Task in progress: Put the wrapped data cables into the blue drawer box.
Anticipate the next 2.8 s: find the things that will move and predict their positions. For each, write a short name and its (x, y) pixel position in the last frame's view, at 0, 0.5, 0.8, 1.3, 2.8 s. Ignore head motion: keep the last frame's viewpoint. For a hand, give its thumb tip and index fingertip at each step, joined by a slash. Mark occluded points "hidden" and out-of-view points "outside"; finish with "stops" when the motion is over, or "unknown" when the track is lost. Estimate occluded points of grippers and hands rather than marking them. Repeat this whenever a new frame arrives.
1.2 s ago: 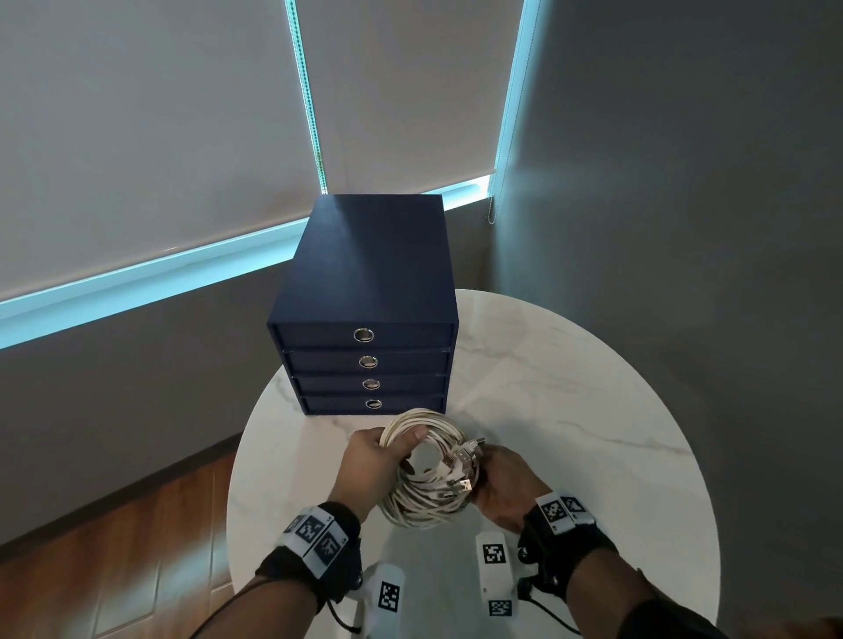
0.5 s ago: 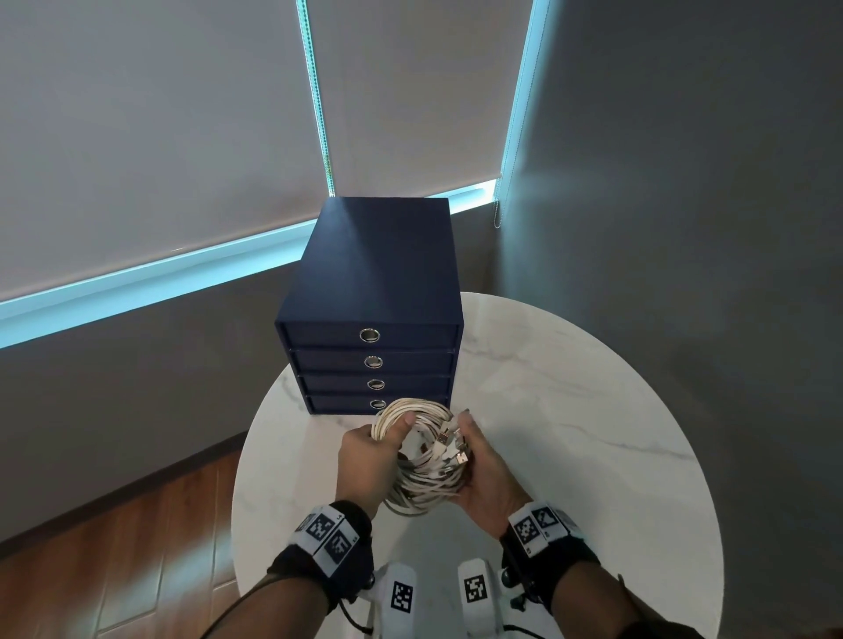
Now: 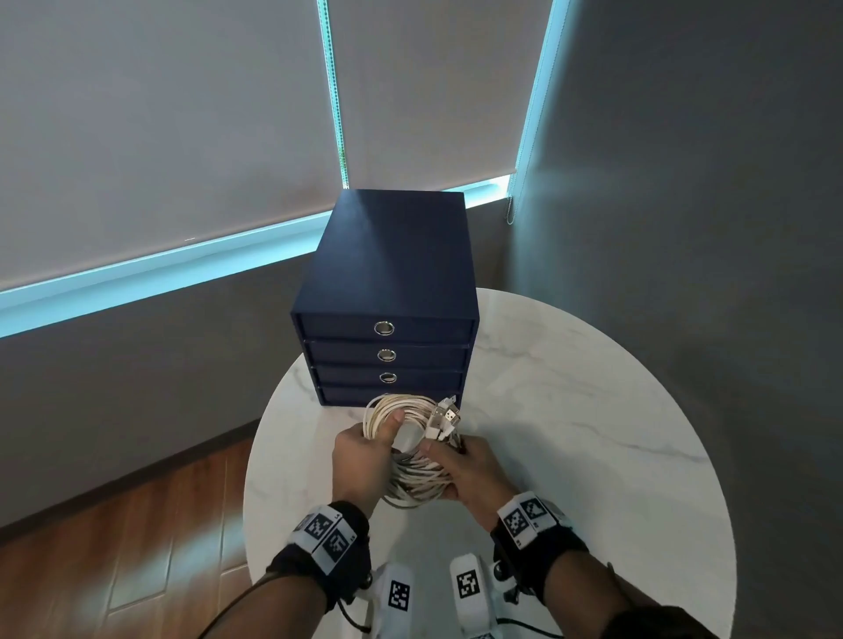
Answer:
coiled bundle of white data cables: (411, 448) (349, 480) (294, 477) (293, 471) (386, 441)
blue drawer with ring pull: (387, 397) (387, 397) (387, 397) (386, 398) (380, 491)
left hand: (399, 409)/(391, 444) (333, 447)/(331, 479) (274, 451)/(275, 482) (274, 445)/(274, 471) (383, 414)/(361, 433)
right hand: (421, 446)/(415, 449) (364, 480)/(370, 495) (401, 465)/(391, 469) (379, 400)/(379, 398) (382, 531)/(369, 514)

